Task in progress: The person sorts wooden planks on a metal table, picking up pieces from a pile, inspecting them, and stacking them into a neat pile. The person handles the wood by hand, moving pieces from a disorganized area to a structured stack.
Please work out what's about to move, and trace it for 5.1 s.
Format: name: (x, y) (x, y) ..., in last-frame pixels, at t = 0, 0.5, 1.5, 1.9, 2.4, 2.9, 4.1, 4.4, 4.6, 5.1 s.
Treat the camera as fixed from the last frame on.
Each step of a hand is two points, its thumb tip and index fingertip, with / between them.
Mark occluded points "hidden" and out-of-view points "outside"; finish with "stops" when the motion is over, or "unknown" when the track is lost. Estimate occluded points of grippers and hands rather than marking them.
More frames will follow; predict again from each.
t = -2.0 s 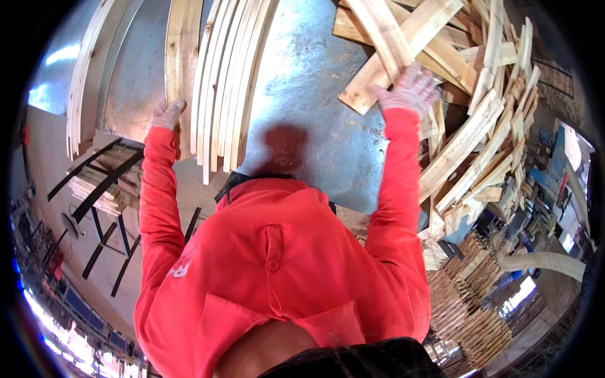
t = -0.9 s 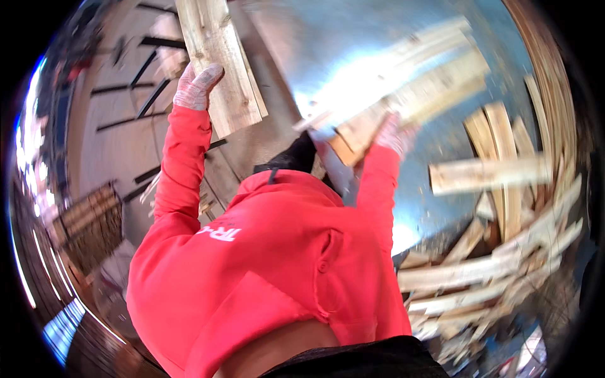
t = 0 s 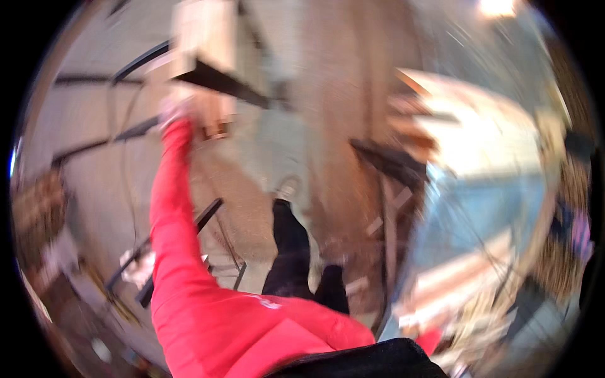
bundle of curved wooden planks: (454, 279) (459, 265) (521, 259) (474, 212) (495, 207) (451, 227) (492, 278) (477, 276) (506, 266) (285, 177)
brown-streaked wooden plank: hidden hidden hidden hidden hidden (494, 204) (469, 211) stops
left hand: (166, 104)/(157, 101) (449, 244)/(449, 217) (534, 262)/(538, 242) (462, 219)/(459, 193) (472, 264)/(487, 226) (375, 348)/(388, 302) (421, 287)/(419, 265) (408, 171)/(356, 149) (395, 176)/(342, 150) unknown
right hand: (445, 298)/(443, 295) (438, 273)/(440, 267) (523, 266)/(526, 253) (458, 235)/(457, 216) (469, 215)/(461, 196) (451, 190)/(447, 181) (469, 280)/(475, 255) (494, 275)/(492, 256) (510, 265)/(522, 254) (330, 310)/(329, 217)

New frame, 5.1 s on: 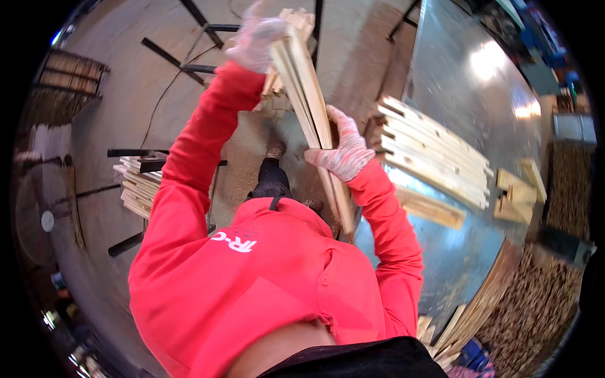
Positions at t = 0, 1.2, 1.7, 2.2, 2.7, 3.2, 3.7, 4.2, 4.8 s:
bundle of curved wooden planks: (312, 113) (273, 49) hidden hidden hidden hidden hidden hidden hidden
brown-streaked wooden plank: (425, 208) (425, 208) (449, 189) (443, 210) stops
knotty wooden plank: (401, 344) (401, 344) (401, 344) (401, 344) (395, 313) (401, 309) (395, 300) (377, 288) (382, 313)
curved wooden plank: (406, 339) (406, 339) (406, 339) (406, 339) (406, 339) (421, 313) (402, 311) hidden hidden
left hand: (268, 28)/(264, 5) (250, 46)/(250, 48) (417, 115)/(406, 100) (441, 103)/(440, 93) (385, 310)/(379, 307) (379, 305)/(381, 297) (400, 292)/(395, 295) (358, 292)/(360, 277) (364, 316)/(366, 305)
right hand: (306, 157)/(330, 107) (397, 242)/(389, 257) (409, 160)/(426, 183) (409, 286)/(408, 310) (375, 341)/(380, 347) (400, 345)/(416, 341) (415, 312)/(417, 303) (374, 318)/(380, 317) (395, 330)/(403, 343)

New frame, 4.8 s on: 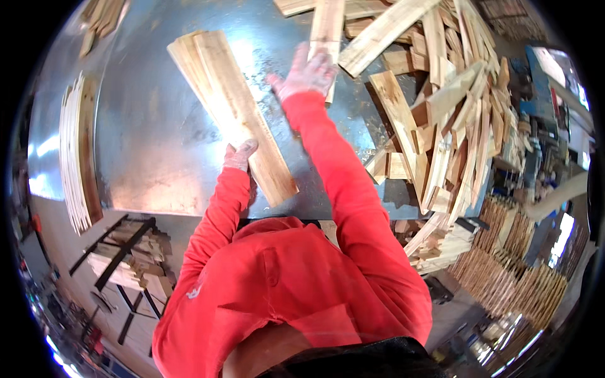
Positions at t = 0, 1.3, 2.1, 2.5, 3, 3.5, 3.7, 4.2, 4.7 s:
knotty wooden plank: (236, 118) (234, 106) (204, 98) (196, 102) (190, 121) (102, 133) (86, 156) (90, 140) hidden
grey-marked wooden plank: (326, 38) (239, 114) hidden hidden hidden hidden hidden hidden hidden
tan wooden plank: hidden (297, 59) (239, 102) (287, 101) (230, 93) (129, 117) (112, 133) (359, 177) (434, 267)
left hand: (252, 141)/(245, 136) (253, 139)/(243, 130) (213, 151)/(172, 137) (206, 154)/(166, 138) (176, 144)/(199, 142) (121, 175)/(111, 174) (113, 188)/(89, 181) (118, 163)/(97, 148) (405, 219)/(396, 208)
right hand: (274, 74)/(308, 44) (321, 114)/(342, 89) (233, 157)/(237, 151) (294, 164)/(293, 153) (224, 154)/(230, 140) (133, 178)/(144, 161) (118, 182)/(124, 168) (303, 233)/(323, 223) (420, 269)/(418, 270)

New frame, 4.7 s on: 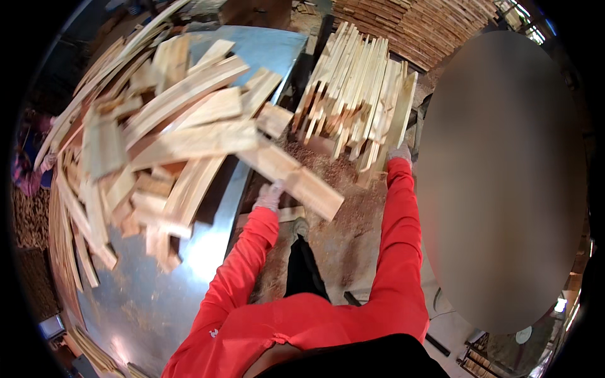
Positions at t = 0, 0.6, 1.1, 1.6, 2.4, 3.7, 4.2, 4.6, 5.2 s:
tan wooden plank: (399, 118) (395, 97) (395, 102) hidden hidden hidden hidden hidden hidden
knotty wooden plank: (288, 175) (290, 201) (277, 221) (277, 226) (167, 311) (165, 347) stops
wide pale wooden plank: (194, 145) (194, 145) (194, 145) (194, 145) (136, 208) (135, 332) outside outside outside
pale wooden plank: hidden hidden hidden hidden hidden (132, 240) (142, 241) (149, 280) (143, 303)
left hand: (276, 182)/(271, 183) (267, 179)/(264, 180) (258, 207)/(259, 205) (276, 224)/(271, 222) (168, 310)/(173, 308) (141, 338)/(133, 334) outside outside outside
right hand: (393, 144)/(398, 144) (390, 112)/(402, 112) (373, 107)/(390, 102) (261, 146)/(243, 106) (199, 241)/(181, 210) (161, 250)/(154, 226) (182, 254)/(158, 225) (158, 290)/(141, 268) outside/(178, 377)

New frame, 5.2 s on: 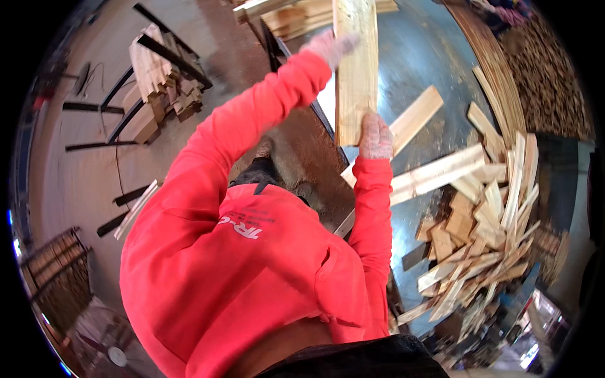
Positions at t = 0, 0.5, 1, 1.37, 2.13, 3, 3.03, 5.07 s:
knotty wooden plank: (402, 128) (402, 128) (402, 128) (400, 108) (402, 129) (390, 96) (390, 99) (418, 105)
wide pale wooden plank: (356, 66) (131, 61) (151, 60) (141, 76) hidden hidden hidden hidden
pale wooden plank: hidden hidden hidden hidden (470, 191) (460, 97) (446, 84) hidden
left hand: (361, 36)/(356, 39) (154, 75)/(149, 75) (159, 79)/(156, 82) (169, 113)/(170, 109) (379, 149)/(386, 127) (369, 102)/(366, 102) (370, 103)/(366, 103) (451, 67)/(444, 56)
right hand: (362, 119)/(365, 111) (277, 90)/(280, 87) (233, 115)/(239, 115) (350, 131)/(368, 136) (415, 208)/(405, 185) (394, 121)/(397, 132) (387, 119)/(391, 128) (413, 186)/(417, 183)

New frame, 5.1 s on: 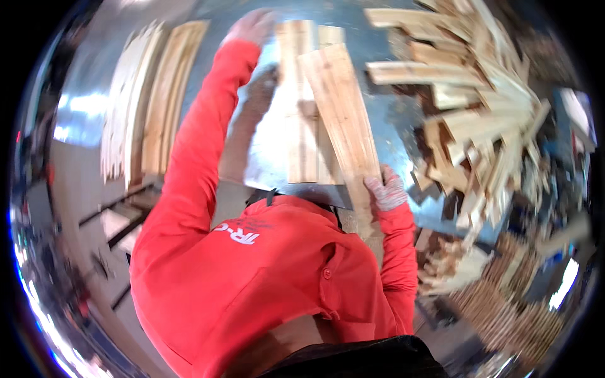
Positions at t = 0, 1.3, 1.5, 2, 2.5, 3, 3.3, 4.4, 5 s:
knotty wooden plank: (298, 104) (380, 140) (362, 129) (312, 102) (269, 74) (270, 70) (256, 97) (247, 83) hidden
tan wooden plank: (345, 123) (452, 279) (464, 275) hidden hidden hidden hidden hidden hidden
curved wooden plank: hidden hidden hidden (462, 114) (456, 113) (385, 77) (392, 57) (476, 195) (453, 291)
left hand: (280, 30)/(266, 24) (364, 152)/(345, 126) (366, 155)/(341, 130) (313, 150)/(281, 131) (257, 131)/(229, 113) (261, 139)/(230, 116) (258, 152)/(260, 141) (230, 147)/(204, 122) (346, 85)/(327, 61)
right hand: (365, 180)/(371, 163) (441, 275)/(439, 274) (451, 275)/(455, 276) (454, 123)/(482, 118) (444, 114)/(476, 116) (371, 164)/(363, 138) (415, 108)/(436, 91) (432, 229)/(435, 228) (441, 293)/(439, 295)

